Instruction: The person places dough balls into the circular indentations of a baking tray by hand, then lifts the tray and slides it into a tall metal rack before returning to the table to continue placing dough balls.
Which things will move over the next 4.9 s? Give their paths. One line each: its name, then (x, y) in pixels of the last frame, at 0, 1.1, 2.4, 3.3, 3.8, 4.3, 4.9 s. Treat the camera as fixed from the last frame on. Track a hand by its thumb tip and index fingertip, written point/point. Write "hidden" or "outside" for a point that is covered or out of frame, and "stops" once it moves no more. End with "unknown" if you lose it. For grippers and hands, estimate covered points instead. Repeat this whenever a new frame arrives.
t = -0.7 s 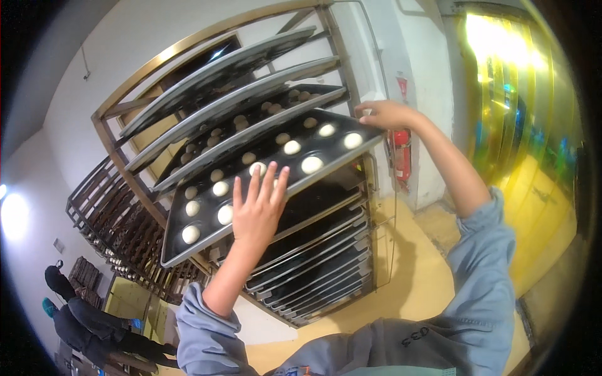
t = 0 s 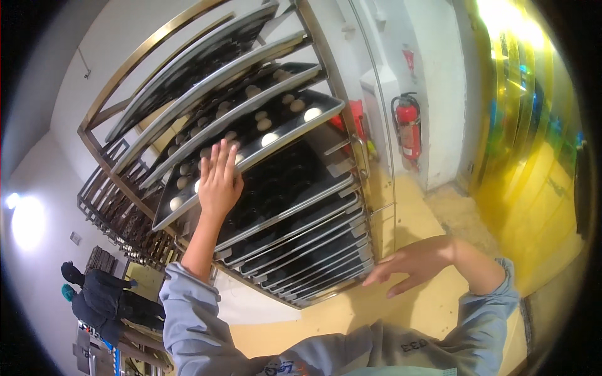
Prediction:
black baking tray filled with dough balls: (246, 150) (229, 156) hidden hidden hidden hidden hidden
left hand: (235, 176)/(232, 147) (342, 371)/(325, 365) unknown
right hand: (388, 297)/(365, 283) (403, 300)/(403, 298) unknown

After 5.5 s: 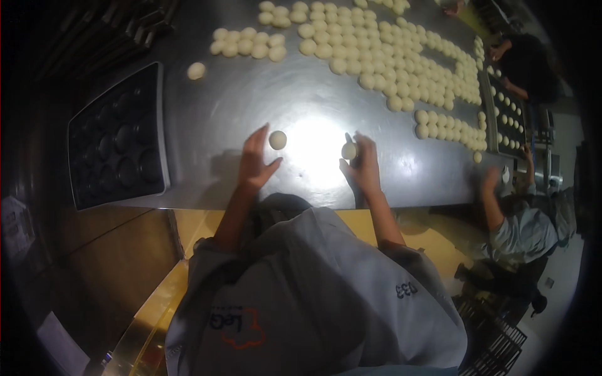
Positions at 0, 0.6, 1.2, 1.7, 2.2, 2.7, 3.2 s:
white dough ball: (277, 140) (157, 168) (155, 165) stops
white dough ball: (349, 150) (158, 127) (149, 129) stops
white dough ball: hidden hidden hidden (335, 70) (291, 108) (244, 156) (248, 120)
white dough ball: hidden hidden hidden (373, 84) (350, 121) (322, 166) (338, 121)
left hand: (281, 156)/(272, 126) (168, 168)/(157, 161) (175, 151)/(162, 130) (334, 80)/(336, 72) (264, 140)/(263, 126) (256, 147)/(254, 144) (259, 124)/(256, 122)
right hand: (345, 160)/(354, 138) (167, 133)/(163, 117) (310, 129)/(319, 120) (354, 91)/(363, 87) (300, 134)/(314, 120) (309, 153)/(314, 149) (320, 123)/(326, 120)

